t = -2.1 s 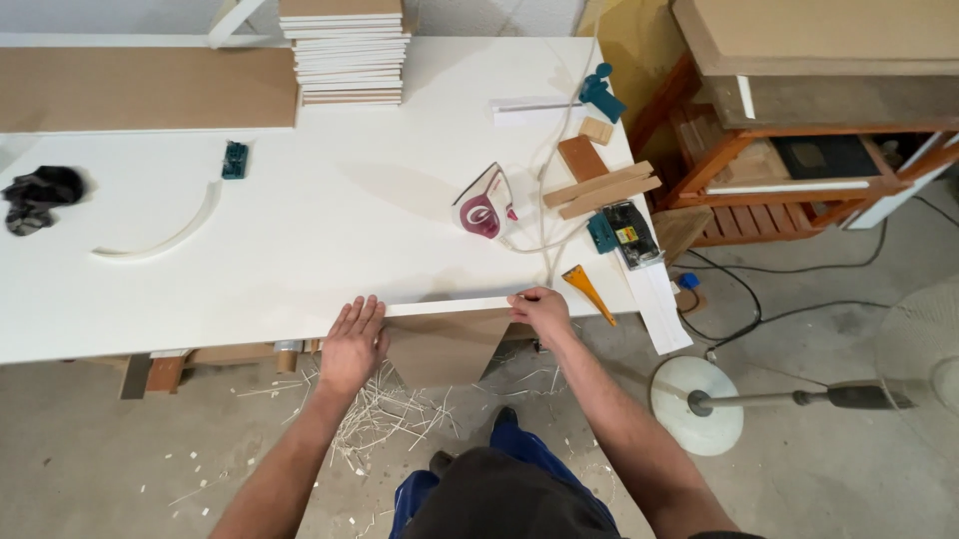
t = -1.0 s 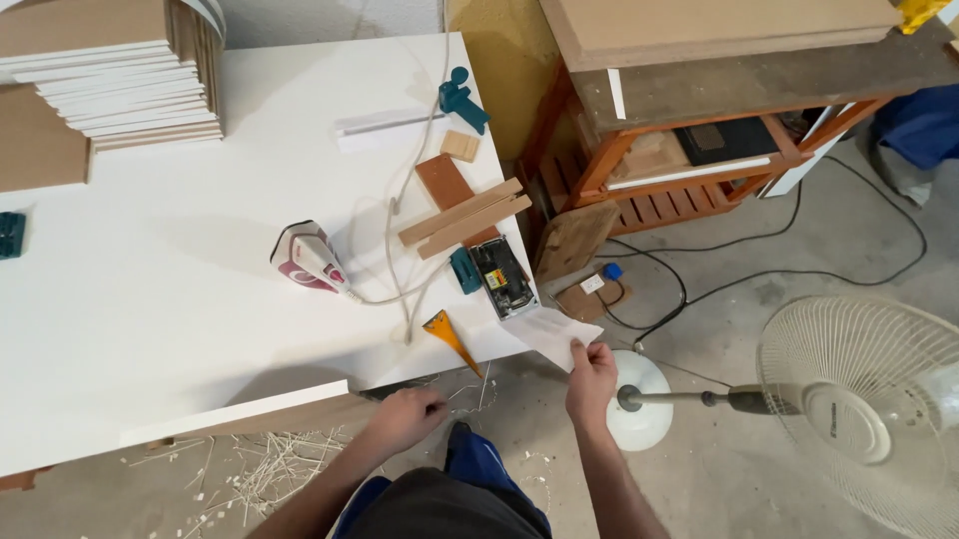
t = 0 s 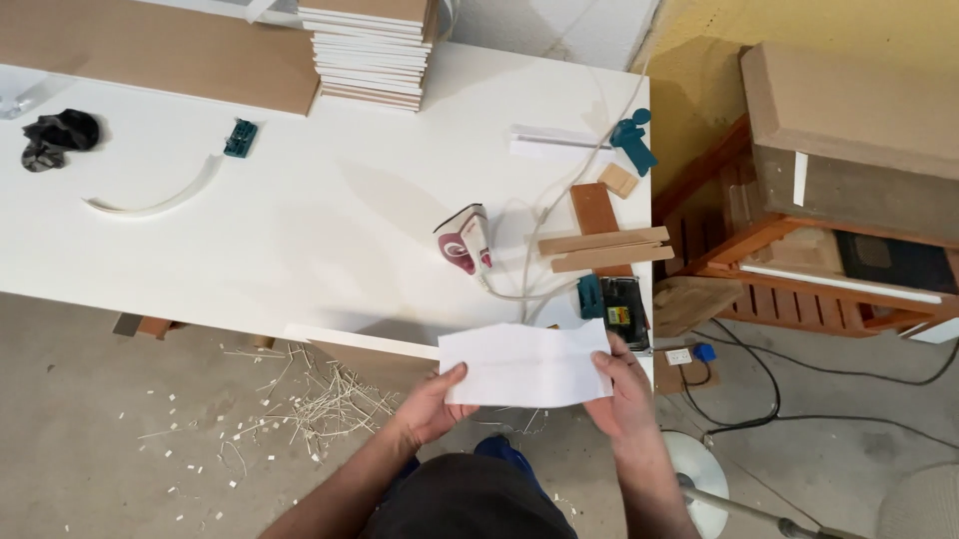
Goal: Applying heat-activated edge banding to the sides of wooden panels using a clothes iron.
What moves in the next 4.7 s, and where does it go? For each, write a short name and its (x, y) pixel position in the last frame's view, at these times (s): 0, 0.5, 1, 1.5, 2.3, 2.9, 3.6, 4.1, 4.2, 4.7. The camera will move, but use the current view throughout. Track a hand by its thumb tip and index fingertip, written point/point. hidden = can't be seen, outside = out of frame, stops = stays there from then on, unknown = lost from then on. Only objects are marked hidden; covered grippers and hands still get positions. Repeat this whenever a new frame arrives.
white sheet of paper: (524, 365) (402, 346) (389, 338) (386, 351) (389, 347) (387, 346) (366, 346) (361, 339) (359, 339) (355, 354)
white and magenta clothes iron: (463, 241) (463, 241) (463, 241) (463, 241) (467, 303) (467, 363) (435, 357) (398, 347) (393, 346) (381, 346)
left hand: (466, 360)/(480, 360) (335, 329)/(329, 326) (413, 365)/(421, 351) (424, 355)/(430, 350) (426, 358)/(425, 348) (426, 357)/(423, 349) (336, 343)/(338, 338) (335, 338)/(334, 328) (331, 338)/(327, 328) (321, 341)/(317, 346)
right hand: (597, 352)/(591, 339) (478, 356)/(493, 356) (465, 356)/(479, 355) (486, 303)/(496, 299) (455, 294)/(486, 297) (449, 341)/(480, 343) (414, 342)/(452, 336) (372, 333)/(414, 323) (365, 331)/(409, 322) (351, 334)/(396, 324)

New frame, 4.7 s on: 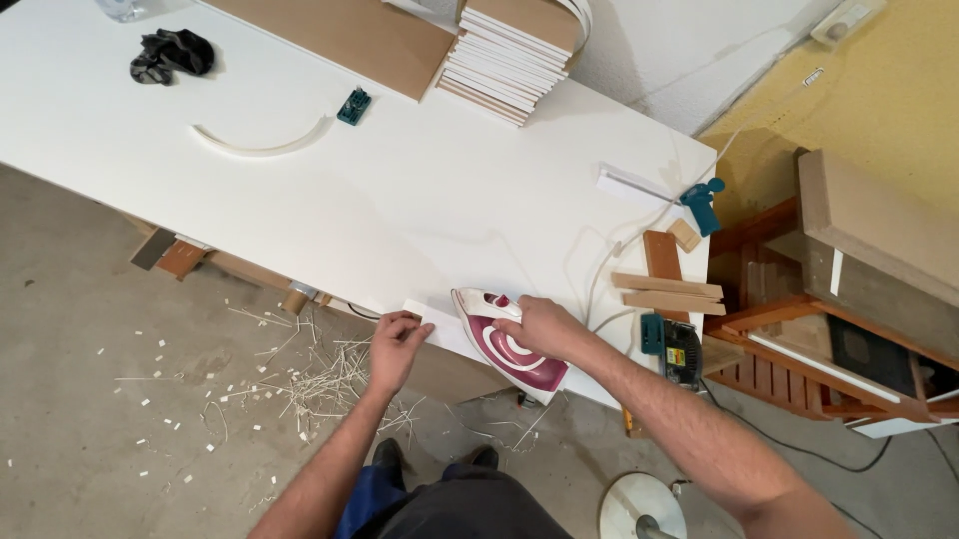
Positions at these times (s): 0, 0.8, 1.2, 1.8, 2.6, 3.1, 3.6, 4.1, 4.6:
white sheet of paper: (468, 344) (477, 342) (479, 345) (490, 349) (483, 345) (482, 346) (481, 350) (487, 353) (494, 351)
white and magenta clothes iron: (509, 343) (481, 329) (460, 320) (438, 312) (464, 323) (445, 313) (474, 329) (521, 350) (571, 374)
left hand: (432, 325)/(421, 329) (417, 317)/(415, 324) (402, 317)/(404, 321) (394, 323)/(403, 324) (405, 325)/(409, 330) (399, 323)/(407, 327) (411, 322)/(409, 329) (445, 329)/(444, 341) (451, 329)/(448, 343)
right hand: (494, 326)/(523, 325) (463, 310)/(496, 309) (441, 302)/(474, 300) (421, 295)/(452, 290) (446, 303)/(479, 300) (429, 298)/(460, 292) (461, 315)/(490, 309) (507, 336)/(535, 330) (560, 358)/(583, 354)

